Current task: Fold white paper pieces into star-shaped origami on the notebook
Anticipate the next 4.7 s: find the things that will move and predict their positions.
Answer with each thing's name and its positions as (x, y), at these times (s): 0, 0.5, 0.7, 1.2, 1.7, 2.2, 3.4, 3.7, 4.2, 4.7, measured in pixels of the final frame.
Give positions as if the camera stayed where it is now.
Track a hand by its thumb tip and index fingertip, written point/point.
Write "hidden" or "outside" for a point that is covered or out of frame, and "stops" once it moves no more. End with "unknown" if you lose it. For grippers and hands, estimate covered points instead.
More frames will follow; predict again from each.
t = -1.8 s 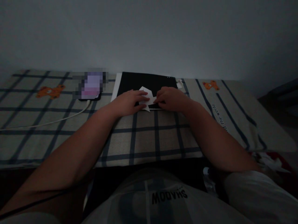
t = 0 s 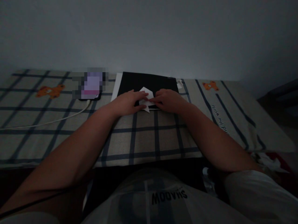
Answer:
right hand: (154, 102)/(148, 102) (158, 104)/(157, 106) (158, 102)/(156, 104) (158, 105)/(153, 107) (155, 101)/(150, 103) (157, 99)/(151, 94) (155, 97)/(153, 98) (156, 102)/(157, 104) (156, 98)/(159, 101) (156, 97)/(159, 100)

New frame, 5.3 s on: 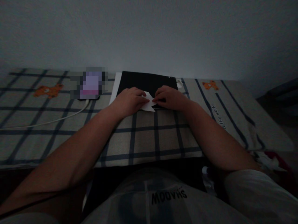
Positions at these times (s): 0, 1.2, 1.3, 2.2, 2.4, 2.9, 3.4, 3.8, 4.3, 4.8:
white origami paper star: (148, 101) (149, 102) (148, 102) (149, 102) (149, 102) (149, 101) (145, 98) (148, 94) (149, 84) (153, 76)
left hand: (144, 103)/(147, 102) (146, 103)/(146, 103) (146, 103)/(146, 104) (146, 103)/(146, 104) (146, 103)/(146, 103) (146, 104)/(147, 104) (141, 95)/(143, 89) (146, 105)/(147, 97) (141, 92)/(142, 86) (154, 83)/(152, 88)
right hand: (155, 103)/(152, 104) (159, 103)/(157, 105) (156, 105)/(153, 106) (161, 103)/(159, 106) (159, 102)/(157, 104) (157, 100)/(157, 101) (153, 105)/(148, 101) (152, 102)/(152, 98) (150, 90)/(151, 92) (153, 94)/(150, 93)

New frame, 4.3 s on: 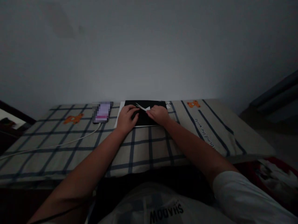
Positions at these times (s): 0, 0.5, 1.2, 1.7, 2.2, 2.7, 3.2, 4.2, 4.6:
white origami paper star: (144, 108) (145, 104) (182, 102) (184, 104) stops
left hand: (139, 114)/(140, 110) (148, 108)/(146, 111) (166, 114)/(166, 112) (167, 120)/(167, 116) (168, 121)/(169, 118) (156, 123)/(155, 116) (147, 126)/(144, 116) (125, 108)/(124, 106) (123, 107)/(121, 104)
right hand: (146, 112)/(148, 114) (147, 115)/(145, 114) (184, 103)/(185, 105) (183, 108)/(182, 105) (174, 111)/(176, 106) (171, 109)/(169, 106) (144, 120)/(141, 115) (149, 126)/(145, 119) (149, 117)/(148, 119)

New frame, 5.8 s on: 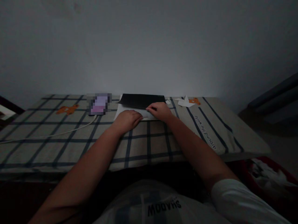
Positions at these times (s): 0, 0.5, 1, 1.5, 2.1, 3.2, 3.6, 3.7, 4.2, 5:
white paper sheet: (139, 113) (139, 113) (120, 97) (139, 102) (138, 103) (142, 105) (142, 106) (143, 106) (139, 105) (138, 105)
left hand: (142, 118)/(140, 119) (122, 106)/(123, 108) (95, 94)/(97, 94) (132, 108)/(135, 105) (135, 111)/(137, 111) (125, 106)/(126, 106) (132, 108)/(131, 103) (136, 112)/(135, 107) (129, 109)/(130, 109) (135, 113)/(136, 115)
right hand: (147, 109)/(145, 111) (148, 118)/(144, 118) (147, 121)/(142, 114) (147, 122)/(142, 117) (147, 120)/(142, 118) (150, 113)/(147, 112) (149, 112)/(148, 113) (148, 112)/(148, 113) (149, 112)/(149, 114) (148, 112)/(150, 116)

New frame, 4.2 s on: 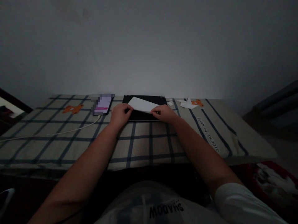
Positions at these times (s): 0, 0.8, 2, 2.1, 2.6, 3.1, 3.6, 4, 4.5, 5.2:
left hand: (132, 110)/(133, 110) (138, 113)/(139, 115) (147, 120)/(150, 112) (149, 122)/(151, 112) (149, 123)/(151, 114) (148, 124)/(150, 114) (147, 122)/(149, 114) stops
right hand: (152, 113)/(151, 115) (150, 113)/(152, 116) (152, 112)/(150, 103) (152, 112)/(150, 103) (153, 112)/(151, 113) stops

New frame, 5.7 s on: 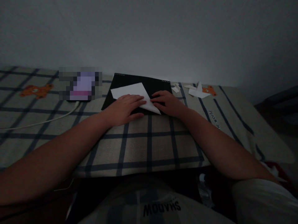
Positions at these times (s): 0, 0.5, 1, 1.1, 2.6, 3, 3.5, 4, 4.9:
right hand: (154, 104)/(148, 103) (152, 106)/(149, 103) (153, 105)/(148, 102) (153, 105)/(148, 102) (153, 105)/(150, 104) (153, 106)/(149, 103) (153, 109)/(149, 103) (155, 112)/(150, 105) (156, 113)/(149, 105)

